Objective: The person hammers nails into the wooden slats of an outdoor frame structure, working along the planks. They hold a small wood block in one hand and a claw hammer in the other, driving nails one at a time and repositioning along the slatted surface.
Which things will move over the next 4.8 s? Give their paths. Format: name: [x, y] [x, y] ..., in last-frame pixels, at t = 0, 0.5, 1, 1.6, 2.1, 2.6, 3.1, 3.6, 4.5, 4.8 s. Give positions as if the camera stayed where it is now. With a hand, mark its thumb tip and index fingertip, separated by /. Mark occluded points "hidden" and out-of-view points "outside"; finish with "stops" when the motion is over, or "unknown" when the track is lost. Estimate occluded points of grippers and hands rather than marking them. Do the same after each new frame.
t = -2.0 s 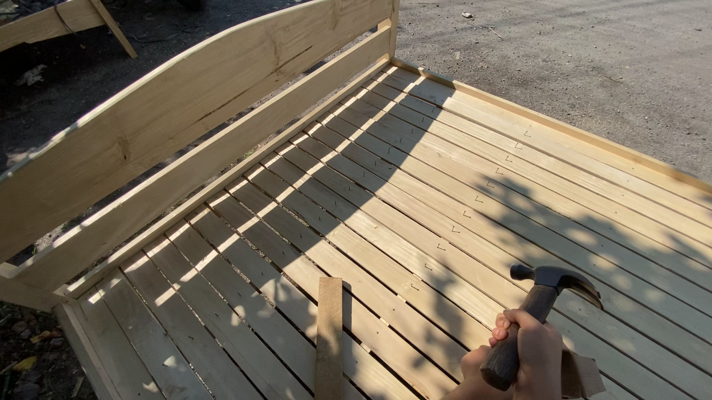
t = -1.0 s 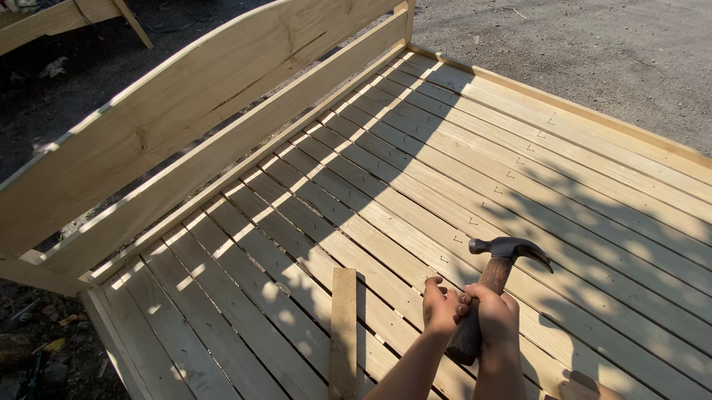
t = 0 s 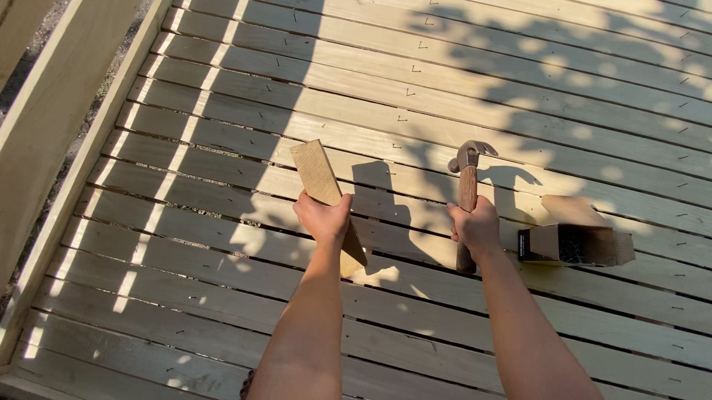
claw hammer with wooden handle: [468, 189] [448, 221] [438, 221] [432, 230] [438, 158] [415, 144] [417, 160] [418, 159] [411, 193] [427, 210]
rectangular wood block: [326, 197] [334, 108] [362, 96] [381, 104] [375, 113] [373, 113] [368, 112] [366, 118] [347, 109] [348, 108]
left hand: [345, 194]/[310, 186] [376, 136]/[345, 109] [392, 120]/[359, 103] [395, 135]/[371, 127] [395, 141]/[369, 133] [401, 140]/[375, 132] [395, 137]/[371, 130] [393, 143]/[370, 134] [381, 136]/[364, 124] [382, 136]/[364, 123]
right hand: [449, 204]/[458, 207] [434, 221]/[444, 227] [425, 224]/[432, 239] [420, 236]/[425, 247] [432, 180]/[422, 184] [411, 155]/[419, 142] [414, 177]/[411, 193] [415, 180]/[410, 194] [403, 196]/[408, 201] [413, 223]/[423, 204]

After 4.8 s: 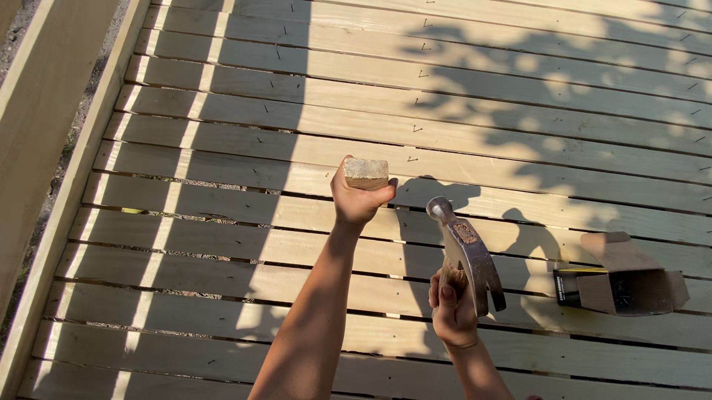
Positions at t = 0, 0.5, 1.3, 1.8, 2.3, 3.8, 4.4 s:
claw hammer with wooden handle: [458, 267] [440, 275] [414, 272] [400, 250] [409, 249] [423, 237] [511, 148]
rectangular wood block: [366, 176] [370, 174] [371, 173] [369, 170] [371, 168] [369, 165] [440, 68]
left hand: [395, 183]/[373, 172] [397, 184]/[376, 171] [398, 180]/[379, 167] [397, 180]/[381, 166] [399, 177]/[382, 164] [396, 176]/[379, 161] [466, 92]/[424, 75]
right hand: [446, 286]/[450, 257] [448, 281]/[421, 281] [420, 274]/[395, 275] [407, 253]/[387, 266] [414, 252]/[398, 265] [419, 241]/[419, 260] [496, 144]/[490, 162]

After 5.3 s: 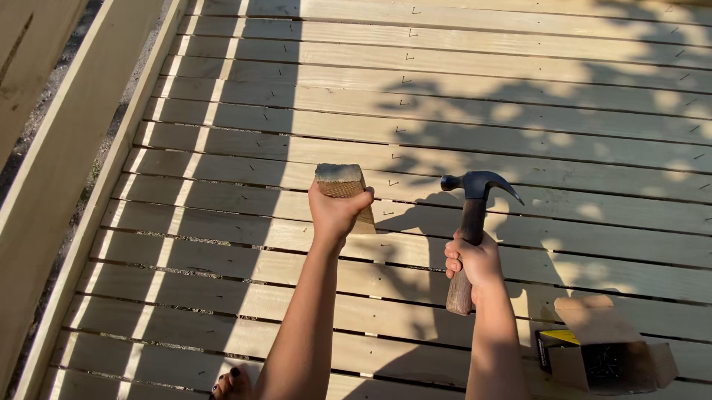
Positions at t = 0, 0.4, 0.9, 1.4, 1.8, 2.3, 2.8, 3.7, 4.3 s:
claw hammer with wooden handle: [473, 220] [430, 239] [403, 229] [400, 239] [408, 243] [410, 286] [433, 306] [404, 277] [417, 261]
rectangular wood block: [343, 187] [342, 190] [349, 204] [346, 205] [336, 204] [335, 203] [344, 203] [345, 200] [318, 187]
left hand: [369, 190]/[351, 178] [369, 199]/[348, 190] [376, 208]/[349, 201] [379, 211]/[350, 204] [367, 210]/[341, 202] [364, 209]/[339, 200] [373, 209]/[346, 202] [370, 208]/[348, 198] [351, 188]/[325, 180]
right hand: [449, 244]/[458, 238] [409, 263]/[418, 256] [406, 252]/[401, 261] [401, 259]/[400, 267] [393, 262]/[390, 268] [399, 300]/[401, 299] [408, 311]/[411, 304] [399, 288]/[401, 300] [412, 268]/[404, 280]

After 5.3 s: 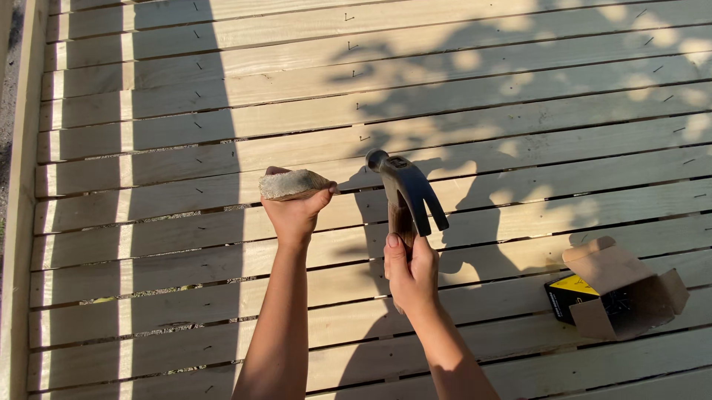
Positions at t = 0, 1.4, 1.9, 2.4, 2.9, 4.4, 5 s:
claw hammer with wooden handle: [402, 217] [412, 198] [414, 244] [414, 221] [402, 210] [407, 227] [409, 161]
rectangular wood block: [294, 186] [308, 191] [309, 187] [317, 215] [314, 211] [278, 154] [274, 122]
left hand: [334, 186]/[305, 178] [346, 189]/[318, 183] [344, 191]/[325, 181] [348, 202]/[322, 199] [349, 200]/[320, 197] [321, 150]/[304, 146] [314, 129]/[302, 121]
right hand: [392, 235]/[393, 229] [405, 223]/[412, 220] [402, 267]/[406, 261] [404, 241]/[406, 245] [396, 222]/[407, 233] [403, 233]/[404, 251] [412, 200]/[396, 199]

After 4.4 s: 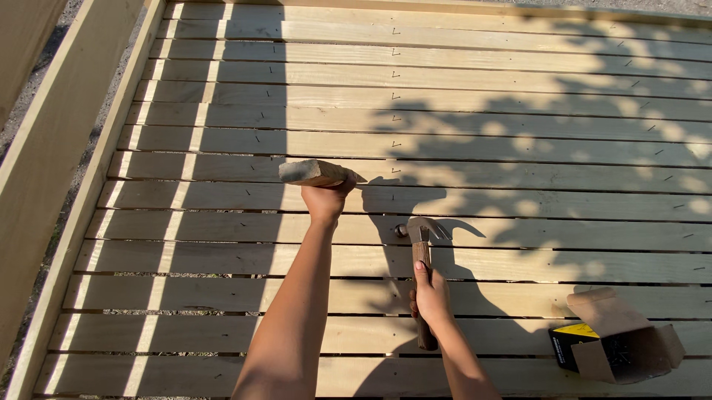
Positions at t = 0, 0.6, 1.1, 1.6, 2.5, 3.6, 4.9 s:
claw hammer with wooden handle: [422, 258] [443, 183] [408, 241] [405, 223] [413, 235] [398, 201] [385, 144]
rectangular wood block: [318, 173] [321, 146] [323, 169] [326, 180] [363, 160] [351, 145] [347, 152]
left hand: [356, 175]/[342, 170] [353, 157]/[344, 149] [356, 179]/[344, 167] [361, 185]/[352, 181] [384, 170]/[366, 154] [375, 165]/[356, 152] [373, 169]/[358, 148]
right hand: [418, 262]/[416, 280] [444, 212]/[426, 214] [398, 243]/[407, 258] [396, 229]/[410, 237] [402, 250]/[419, 250] [385, 210]/[392, 213] [376, 159]/[388, 153]

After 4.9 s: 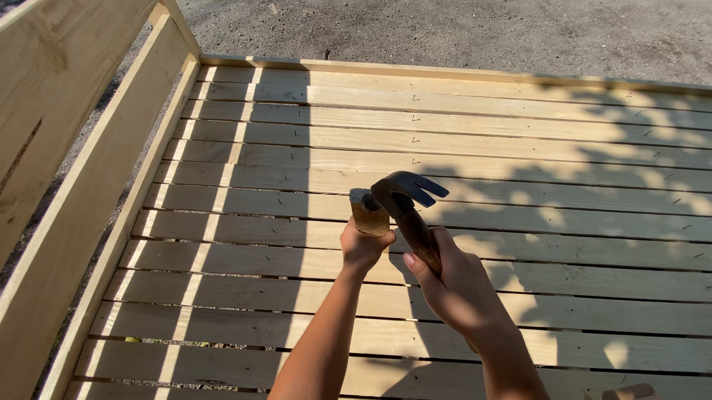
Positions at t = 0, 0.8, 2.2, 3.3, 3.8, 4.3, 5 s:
claw hammer with wooden handle: [414, 231] [442, 231] [468, 256] [448, 273] [452, 283] [440, 283] [454, 286]
rectangular wood block: [368, 216] [378, 222] [376, 232] [362, 244] [373, 236] [382, 233] [389, 227]
left hand: [394, 234]/[380, 212] [397, 239]/[383, 221] [398, 257]/[370, 234] [392, 253]/[382, 247] [395, 248]/[381, 233] [398, 247]/[384, 231] [400, 246]/[384, 237]
right hand: [405, 249]/[416, 239] [430, 269]/[447, 251] [446, 271]/[457, 266] [437, 283]/[451, 285] [440, 286]/[445, 298] [440, 291]/[444, 300] [444, 295]/[446, 293]

